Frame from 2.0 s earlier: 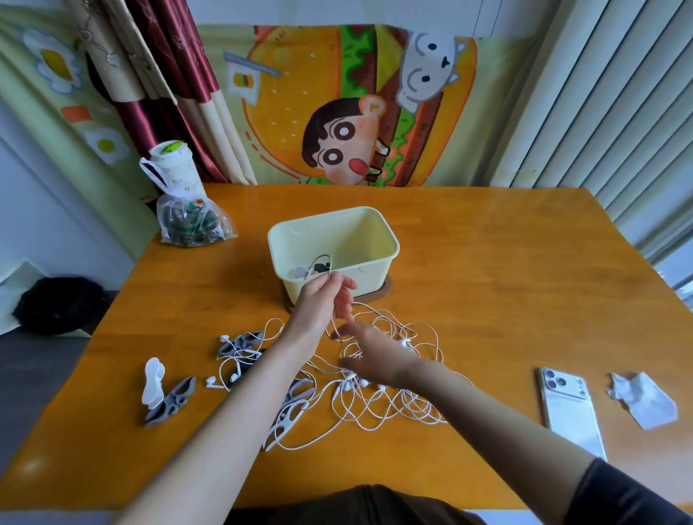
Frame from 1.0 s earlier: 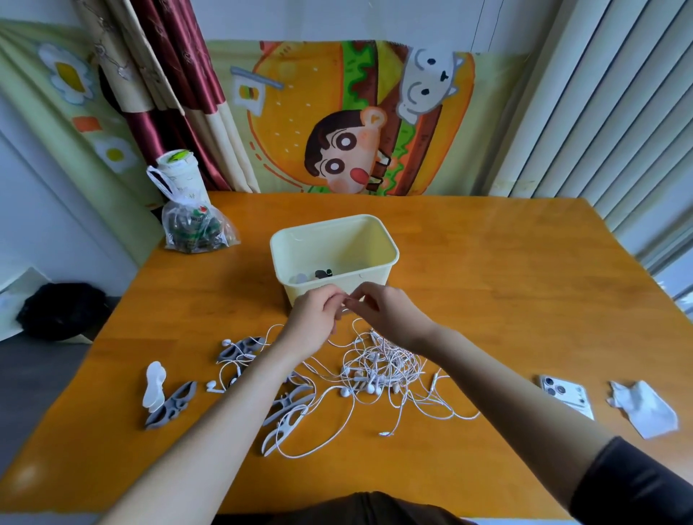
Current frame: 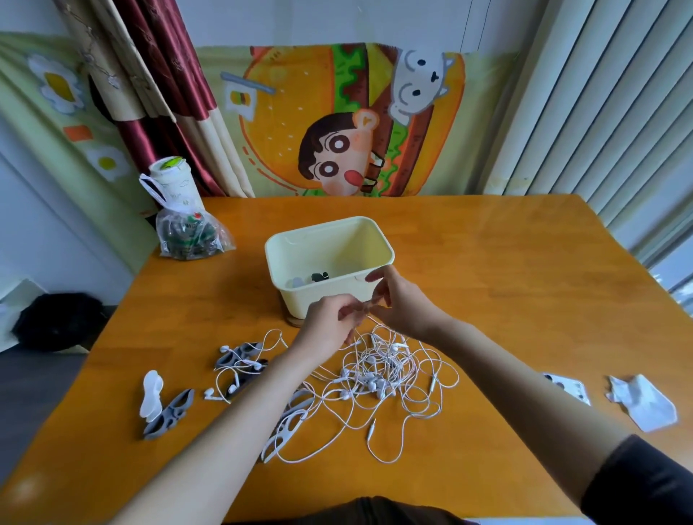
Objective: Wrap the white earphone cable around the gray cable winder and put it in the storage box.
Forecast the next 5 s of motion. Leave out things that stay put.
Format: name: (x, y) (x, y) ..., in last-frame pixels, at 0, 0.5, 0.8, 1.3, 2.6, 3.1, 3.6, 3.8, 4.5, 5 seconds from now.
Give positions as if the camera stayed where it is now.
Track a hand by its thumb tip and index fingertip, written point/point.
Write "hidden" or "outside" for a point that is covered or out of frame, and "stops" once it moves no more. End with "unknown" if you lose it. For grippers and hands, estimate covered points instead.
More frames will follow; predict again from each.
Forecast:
tangled white earphone cables: (379, 366) (378, 367) (387, 362) (393, 377) (383, 361) (387, 358) (393, 342) (385, 323) (391, 355) (385, 360)
left hand: (364, 308)/(366, 310) (283, 305)/(292, 305) (317, 269)/(325, 259) (317, 268)/(339, 275) (356, 261)/(370, 279) (340, 243)/(363, 252) (320, 245)/(344, 249) (320, 258)/(339, 265) (353, 285)/(365, 259) (348, 273)/(359, 289)
right hand: (370, 304)/(367, 281) (417, 318)/(415, 326) (369, 272)/(363, 278) (371, 322)/(378, 325) (372, 328)/(377, 333) (391, 330)/(383, 309) (410, 264)/(387, 270) (415, 253)/(399, 266) (382, 295)/(369, 309) (374, 331)/(374, 330)

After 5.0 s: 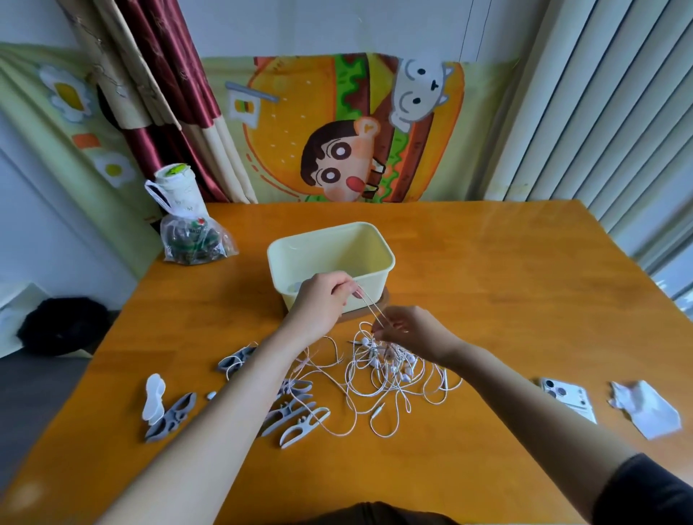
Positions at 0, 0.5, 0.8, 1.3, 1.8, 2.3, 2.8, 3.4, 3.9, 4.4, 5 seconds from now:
tangled white earphone cables: (386, 364) (385, 364) (383, 365) (382, 369) (382, 370) (380, 364) (383, 367) (375, 364) (374, 371) (379, 367) (376, 361)
left hand: (348, 277)/(359, 292) (312, 273)/(329, 283) (320, 298)/(330, 292) (367, 324)/(379, 291) (375, 325)/(374, 331) (339, 296)/(338, 304) (374, 324)/(372, 325) (356, 303)/(360, 309) (350, 283)/(352, 284) (369, 322)/(368, 321) (356, 304)/(361, 312)
right hand: (374, 335)/(374, 334) (379, 330)/(381, 339) (377, 326)/(377, 331) (370, 333)/(366, 337) (378, 339)/(377, 343) (382, 338)/(383, 329) (373, 336)/(375, 334) (412, 351)/(386, 335) (356, 345)/(353, 341) (371, 331)/(371, 327) (385, 319)/(376, 320)

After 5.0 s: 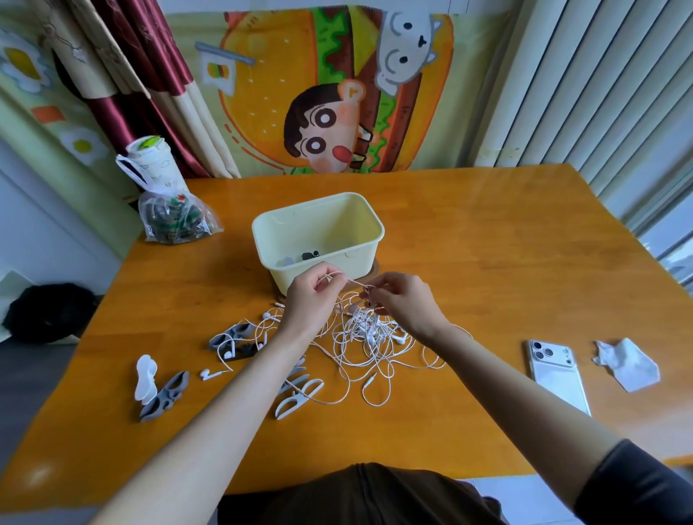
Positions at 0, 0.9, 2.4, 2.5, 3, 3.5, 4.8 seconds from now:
left hand: (344, 275)/(350, 283) (359, 273)/(357, 280) (366, 285)/(360, 288) (364, 280)/(357, 285) (359, 289)/(368, 288) (355, 289)/(361, 289) (350, 269)/(359, 277)
right hand: (374, 289)/(365, 291) (364, 279)/(364, 285) (368, 286)/(372, 277) (368, 287)/(368, 279) (371, 280)/(367, 280) (366, 289)/(363, 287) (375, 309)/(381, 292)

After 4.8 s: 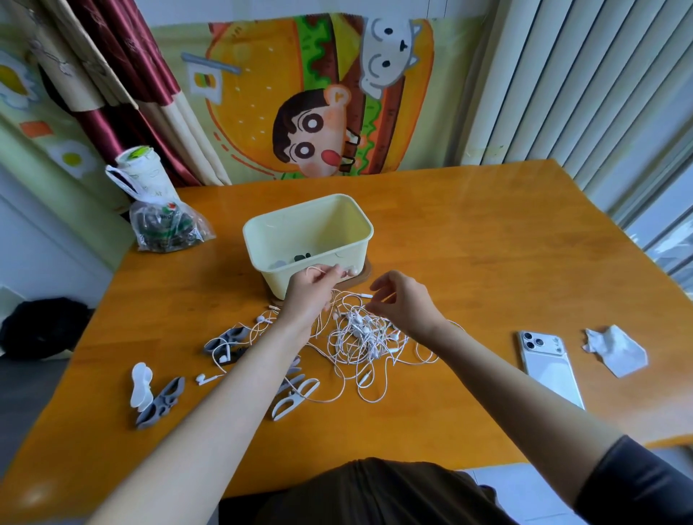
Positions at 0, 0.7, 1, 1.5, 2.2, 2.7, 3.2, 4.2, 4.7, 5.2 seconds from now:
tangled white earphone cables: (360, 333) (360, 343) (358, 346) (362, 341) (364, 340) (361, 341) (368, 348) (367, 333) (373, 334) (368, 339)
left hand: (339, 266)/(348, 274) (337, 258)/(347, 252) (315, 248)/(329, 241) (325, 297)/(329, 312) (332, 299)/(339, 307) (281, 306)/(288, 318) (372, 292)/(381, 286) (337, 263)/(347, 278) (282, 260)/(297, 267) (332, 260)/(320, 220)
right hand: (365, 305)/(371, 289) (346, 291)/(342, 283) (336, 289)/(337, 303) (382, 245)/(378, 262) (384, 291)/(384, 262) (407, 300)/(410, 315) (358, 280)/(369, 298) (360, 263)/(368, 279) (398, 284)/(409, 300) (375, 188)/(385, 190)

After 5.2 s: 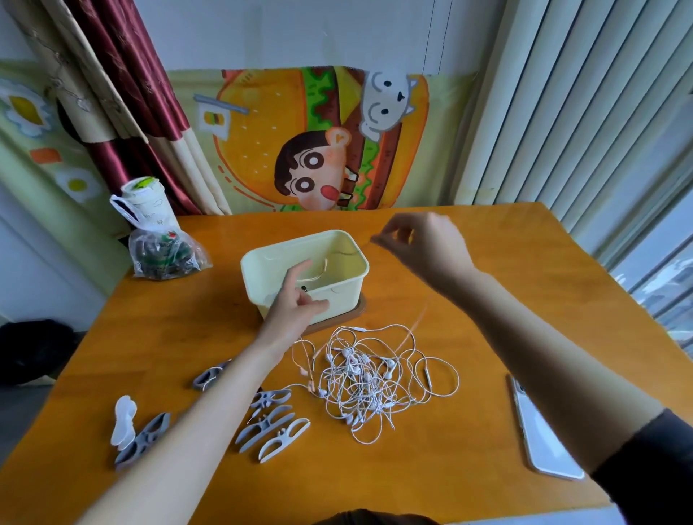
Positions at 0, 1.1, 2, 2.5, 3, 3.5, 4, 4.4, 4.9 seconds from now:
tangled white earphone cables: (362, 381) (362, 380) (359, 388) (363, 389) (367, 392) (361, 397) (362, 382) (358, 382) (364, 400)
left hand: (328, 298)/(318, 259) (324, 278)/(323, 252) (309, 276)/(322, 283) (311, 283)/(325, 286) (350, 342)/(355, 350) (349, 336)/(352, 332) (322, 354)/(328, 367) (298, 363)/(303, 371) (335, 357)/(338, 354)
right hand: (372, 233)/(382, 234) (408, 198)/(407, 205) (390, 339)/(390, 356) (431, 207)/(424, 219) (403, 355)/(393, 309) (352, 344)/(353, 358) (403, 327)/(399, 340) (419, 335)/(411, 345) (327, 371)/(329, 367)

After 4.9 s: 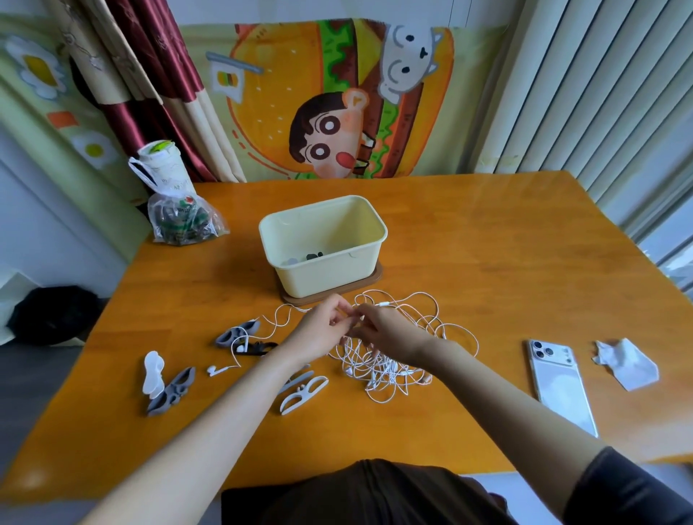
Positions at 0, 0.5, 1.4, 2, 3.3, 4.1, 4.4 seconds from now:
gray cable winder: (297, 379) (297, 379) (297, 379) (296, 371) (352, 325) (357, 309) (362, 302)
left hand: (355, 316)/(358, 314) (348, 334)/(353, 335) (324, 321)/(326, 325) (293, 378)/(291, 366) (359, 329)/(359, 314) (347, 301)/(352, 301) (349, 295)/(357, 294)
right hand: (347, 329)/(349, 326) (373, 296)/(368, 308) (373, 311)/(378, 321) (365, 309)/(366, 315) (360, 318)/(358, 320) (361, 308)/(365, 318) (368, 301)/(365, 310)

